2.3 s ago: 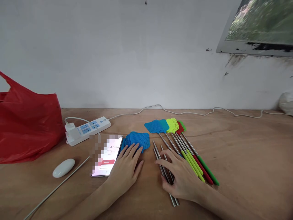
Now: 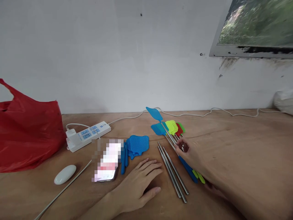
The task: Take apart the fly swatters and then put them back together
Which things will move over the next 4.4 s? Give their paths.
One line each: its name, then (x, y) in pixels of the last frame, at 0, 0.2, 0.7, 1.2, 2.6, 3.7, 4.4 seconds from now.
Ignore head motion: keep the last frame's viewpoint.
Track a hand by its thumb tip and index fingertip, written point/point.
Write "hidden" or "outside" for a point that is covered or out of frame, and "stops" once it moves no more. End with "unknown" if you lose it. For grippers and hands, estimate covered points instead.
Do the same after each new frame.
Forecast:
blue fly swatter head: (154, 114) (153, 113) (177, 108) (184, 102) hidden (175, 110) (193, 104)
telescopic metal swatter rod: (170, 139) (169, 138) (173, 136) (178, 133) hidden (183, 140) (185, 137)
blue swatter handle grip: (188, 168) (188, 168) (170, 166) (174, 161) hidden (190, 176) (180, 165)
left hand: (159, 191)/(168, 173) (158, 188)/(164, 177) (147, 169)/(142, 180) (146, 168)/(140, 178) (144, 164)/(143, 173) (153, 179)/(159, 175) (151, 179)/(158, 175)
right hand: (175, 145)/(177, 147) (174, 144)/(176, 146) (169, 150)/(171, 149) (174, 145)/(177, 145) unknown

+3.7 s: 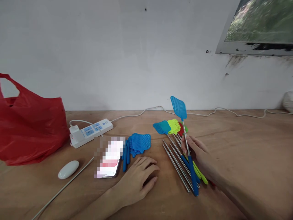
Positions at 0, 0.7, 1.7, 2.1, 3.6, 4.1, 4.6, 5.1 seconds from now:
blue fly swatter head: (179, 108) (197, 103) (185, 106) (159, 128) (147, 157) (140, 156) (142, 145) (143, 144)
telescopic metal swatter rod: (186, 140) (189, 137) (194, 140) (179, 144) (186, 158) (182, 160) stops
blue swatter handle grip: (193, 176) (183, 165) (206, 180) hidden (220, 160) (211, 164) stops
left hand: (155, 178)/(161, 174) (153, 177)/(160, 174) (152, 175)/(159, 174) (142, 171)/(151, 172) (145, 149)/(141, 157) (139, 152)/(139, 146) (137, 143)/(139, 133) (146, 156)/(147, 149)
right hand: (185, 137)/(183, 144) (187, 136)/(185, 140) (193, 133)/(185, 136) (179, 148)/(180, 155) (175, 156)/(181, 163) (170, 166)/(172, 163) (172, 163)/(172, 163) (171, 162)/(172, 164)

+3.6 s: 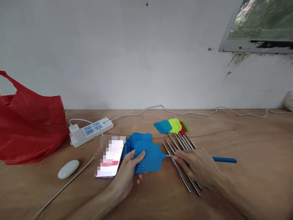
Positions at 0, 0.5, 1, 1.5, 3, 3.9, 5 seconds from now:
blue fly swatter head: (148, 157) (142, 156) (143, 144) stops
telescopic metal swatter rod: (188, 158) (184, 160) (184, 161) (184, 161) (173, 157) (189, 150) (182, 158)
blue swatter handle grip: (224, 160) (215, 164) (215, 165) (215, 165) (150, 173) (144, 178) (134, 152)
left hand: (147, 149)/(142, 156) (141, 151)/(140, 145) (138, 143)/(140, 132) (147, 156)/(149, 149) (158, 169)/(154, 179) (151, 162)/(144, 169) (142, 159)/(137, 166)
right hand: (177, 156)/(183, 163) (171, 166)/(173, 162) (173, 162)/(174, 163) (172, 161)/(174, 163) (173, 155)/(168, 158) (190, 135)/(188, 142) (176, 161)/(177, 162)

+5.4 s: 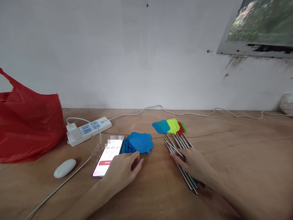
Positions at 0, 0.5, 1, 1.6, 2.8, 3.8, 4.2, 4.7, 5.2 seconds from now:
telescopic metal swatter rod: (180, 155) (176, 162) (174, 166) (172, 167) (164, 163) (163, 161) (163, 165) (161, 162) (158, 162)
left hand: (140, 159)/(135, 167) (147, 165)/(145, 164) (149, 170)/(149, 174) (147, 168)/(147, 172) (145, 164)/(145, 170) (143, 160)/(136, 171) (146, 168)/(143, 175) (145, 168)/(140, 173) (144, 166)/(138, 174)
right hand: (172, 154)/(178, 163) (173, 164)/(175, 169) (168, 170)/(168, 176) (167, 171)/(168, 175) (169, 165)/(173, 170) (173, 162)/(177, 166) (174, 163)/(175, 169) (172, 158)/(175, 164) (173, 161)/(176, 166)

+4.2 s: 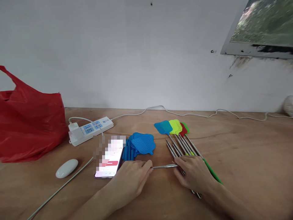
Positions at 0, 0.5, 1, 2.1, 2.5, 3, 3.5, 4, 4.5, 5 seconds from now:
telescopic metal swatter rod: (167, 166) (164, 164) (162, 164) (158, 165) (158, 165) (158, 173) (155, 167) (159, 163) (164, 164) (163, 171)
left hand: (149, 170)/(146, 177) (148, 169)/(142, 174) (147, 167)/(141, 175) (146, 167)/(140, 174) (148, 168)/(142, 174) (154, 176)/(148, 181) (149, 169)/(140, 176) (139, 163)/(129, 173) (146, 165)/(136, 173) (151, 174)/(143, 179)
right hand: (177, 165)/(179, 171) (176, 159)/(178, 165) (177, 163)/(180, 168) (178, 163)/(180, 168) (180, 162)/(182, 167) (176, 171)/(179, 178) (183, 162)/(188, 169) (191, 160)/(195, 166) (188, 162)/(192, 169) (177, 171)/(179, 177)

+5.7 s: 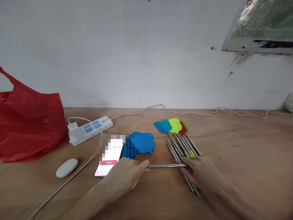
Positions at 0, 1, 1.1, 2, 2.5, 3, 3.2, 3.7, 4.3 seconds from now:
telescopic metal swatter rod: (166, 166) (163, 160) (164, 160) (164, 164) (166, 166) (174, 150) (175, 162) (181, 170) (179, 170)
left hand: (146, 168)/(140, 176) (142, 164)/(132, 171) (141, 163)/(131, 170) (144, 168)/(135, 176) (145, 167)/(136, 177) (143, 159)/(138, 167) (144, 163)/(138, 171) (145, 168)/(139, 176) (148, 174)/(144, 180)
right hand: (181, 162)/(186, 171) (175, 155)/(179, 163) (176, 156)/(179, 163) (174, 159)/(178, 169) (174, 163)/(176, 171) (174, 152)/(173, 155) (176, 162)/(169, 158) (179, 163)/(177, 165) (181, 149)/(184, 152)

